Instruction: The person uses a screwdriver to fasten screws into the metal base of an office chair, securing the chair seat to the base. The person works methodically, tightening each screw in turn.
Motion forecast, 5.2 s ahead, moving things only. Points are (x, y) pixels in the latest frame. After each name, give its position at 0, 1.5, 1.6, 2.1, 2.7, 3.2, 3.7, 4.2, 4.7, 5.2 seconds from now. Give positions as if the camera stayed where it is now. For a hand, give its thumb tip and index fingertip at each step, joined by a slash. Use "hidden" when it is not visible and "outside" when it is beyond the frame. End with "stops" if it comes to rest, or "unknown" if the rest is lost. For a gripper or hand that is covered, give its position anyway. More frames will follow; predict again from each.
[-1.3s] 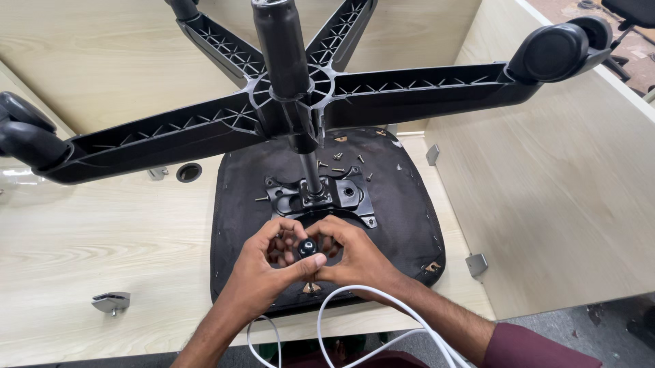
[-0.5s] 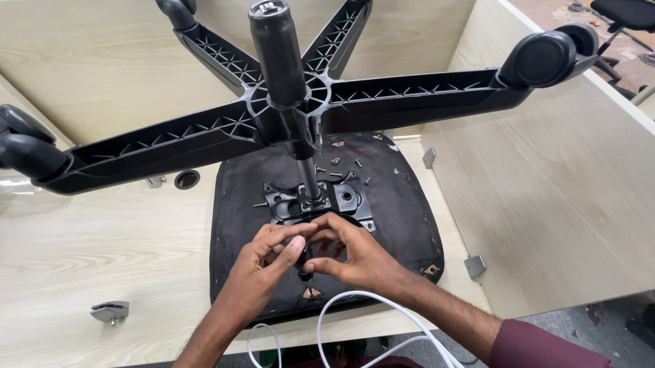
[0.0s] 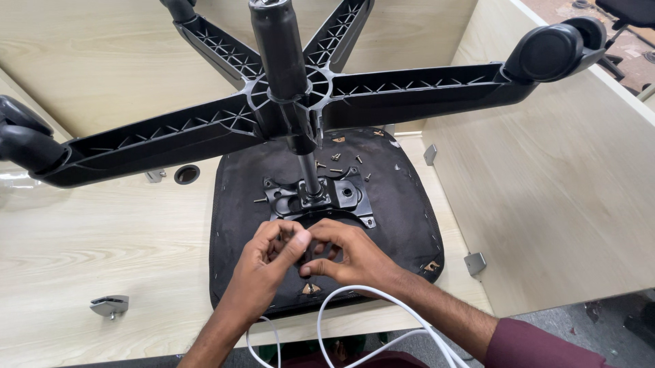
black-handled screwdriver: (305, 262) (305, 250) (305, 251) (302, 250) (309, 264) (306, 258) (306, 261) (315, 245) (342, 253) (350, 253)
long metal screw: (309, 286) (309, 286) (309, 286) (309, 286) (309, 286) (309, 286) (306, 288) (297, 281) (294, 245) (299, 247)
left hand: (301, 238)/(307, 243) (317, 256)/(310, 243) (322, 252)/(310, 242) (315, 252)/(303, 238) (316, 246)/(309, 237) (320, 243)/(307, 233) (308, 305)/(305, 286) (295, 283)/(294, 287) (298, 248)/(288, 254) (288, 255)/(293, 252)
right hand: (302, 273)/(300, 248) (305, 281)/(312, 244) (304, 272)/(305, 243) (306, 270)/(305, 237) (316, 261)/(312, 222) (308, 263)/(307, 235) (317, 257)/(302, 232) (332, 238)/(331, 213) (348, 243)/(350, 220) (357, 242)/(357, 223)

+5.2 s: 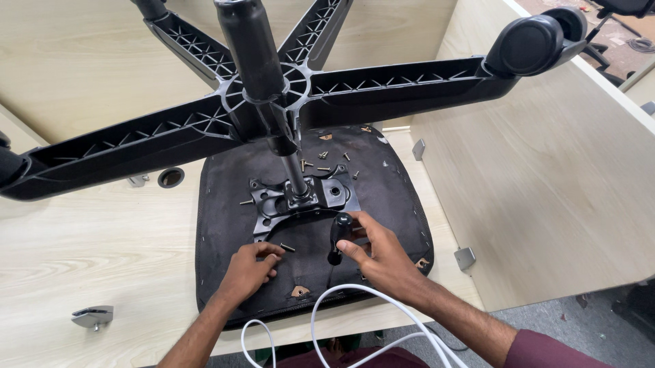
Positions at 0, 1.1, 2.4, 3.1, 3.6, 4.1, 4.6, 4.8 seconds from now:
black-handled screwdriver: (335, 255) (426, 249) (442, 259) (446, 273) (456, 282) (449, 285) (445, 293) (450, 295)
left hand: (274, 257)/(280, 254) (267, 250)/(249, 229) (246, 270)/(194, 257) (222, 300)/(199, 298) (224, 318)/(213, 326) (215, 286)/(208, 304) (212, 287)/(206, 302) (216, 267)/(201, 251)
right hand: (341, 243)/(342, 224) (393, 229)/(411, 222) (401, 247)/(437, 230) (408, 270)/(437, 241) (418, 270)/(434, 276) (419, 252)/(423, 273) (416, 264)/(420, 278) (417, 265)/(433, 282)

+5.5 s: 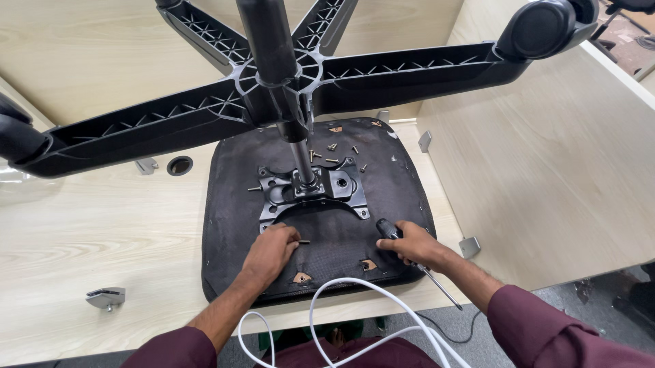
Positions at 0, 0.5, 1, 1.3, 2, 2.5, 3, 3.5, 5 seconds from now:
black-handled screwdriver: (409, 257) (378, 249) (395, 248) (398, 256) (387, 262) (395, 254) (389, 263) (387, 264) (388, 239)
long metal screw: (303, 241) (334, 252) (368, 263) (370, 264) hidden hidden hidden hidden (371, 262)
left hand: (299, 243)/(298, 240) (359, 254)/(354, 253) (336, 260)/(334, 238) (334, 284)/(330, 246) (336, 286)/(329, 246) (367, 273)/(366, 267) (357, 266)/(355, 259) (363, 265)/(354, 263) (372, 271)/(368, 266)
right hand: (379, 245)/(390, 239) (359, 270)/(368, 257) (379, 256)/(385, 250) (379, 263)/(379, 260) (376, 272)/(376, 265) (385, 261)/(386, 254) (379, 273)/(374, 263) (373, 273)/(374, 261) (389, 237)/(394, 211)

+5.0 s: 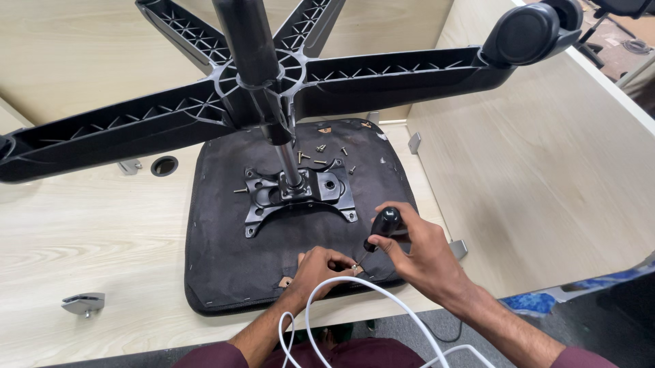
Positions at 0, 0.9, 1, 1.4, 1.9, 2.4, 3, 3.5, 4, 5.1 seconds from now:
left hand: (357, 274)/(353, 269) (357, 274)/(353, 268) (358, 276)/(352, 269) (342, 260)/(349, 242) (368, 254)/(371, 237) (371, 261)/(367, 247) (371, 257)/(370, 243) (370, 262)/(367, 245) (370, 265)/(364, 248) (365, 262)/(363, 251)
right hand: (372, 242)/(377, 215) (368, 244)/(372, 219) (364, 249)/(366, 228) (361, 253)/(370, 234) (358, 242)/(371, 193) (359, 238)/(370, 220) (369, 246)/(394, 237) (358, 246)/(379, 228) (361, 249)/(385, 234) (360, 260)/(353, 222)

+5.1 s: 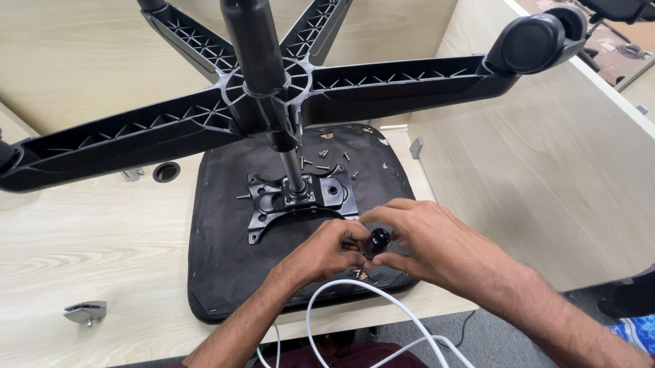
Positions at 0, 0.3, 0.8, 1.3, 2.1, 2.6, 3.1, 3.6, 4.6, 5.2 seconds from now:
black-handled screwdriver: (372, 248) (374, 247) (377, 246) (377, 244) (380, 246) (374, 249) (373, 247) (376, 244) (386, 246) (386, 247)
left hand: (372, 268)/(369, 257) (376, 279)/(371, 260) (376, 277)/(377, 256) (378, 277)/(376, 258) (377, 268)/(378, 255) (375, 272)/(374, 257) (371, 267)/(370, 250) (377, 264)/(381, 241) (387, 273)/(392, 244) (385, 269)/(389, 236)
right hand: (369, 267)/(361, 229) (373, 262)/(378, 234) (377, 260)/(392, 240) (374, 259)/(392, 235) (373, 259)/(365, 239) (365, 262)/(358, 238) (370, 261)/(354, 239) (372, 256)/(359, 219) (379, 257)/(394, 240) (366, 260)/(362, 230)

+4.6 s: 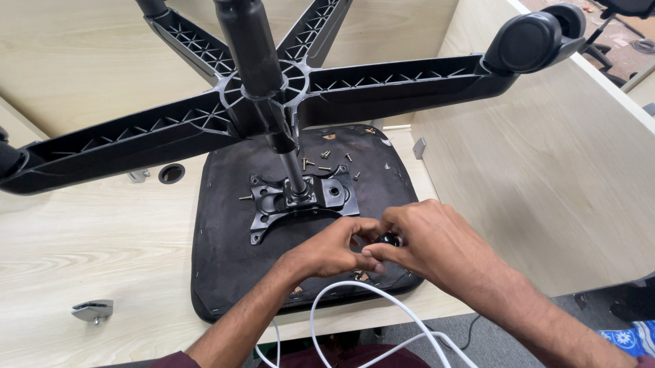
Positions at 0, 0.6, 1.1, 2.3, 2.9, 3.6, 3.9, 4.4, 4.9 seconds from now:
right hand: (375, 258)/(391, 240) (361, 261)/(357, 231) (368, 253)/(376, 230) (369, 265)/(368, 240) (371, 266)/(371, 238) (370, 262)/(382, 239) (375, 259)/(372, 246) (379, 259)/(380, 238) (372, 259)/(374, 236)

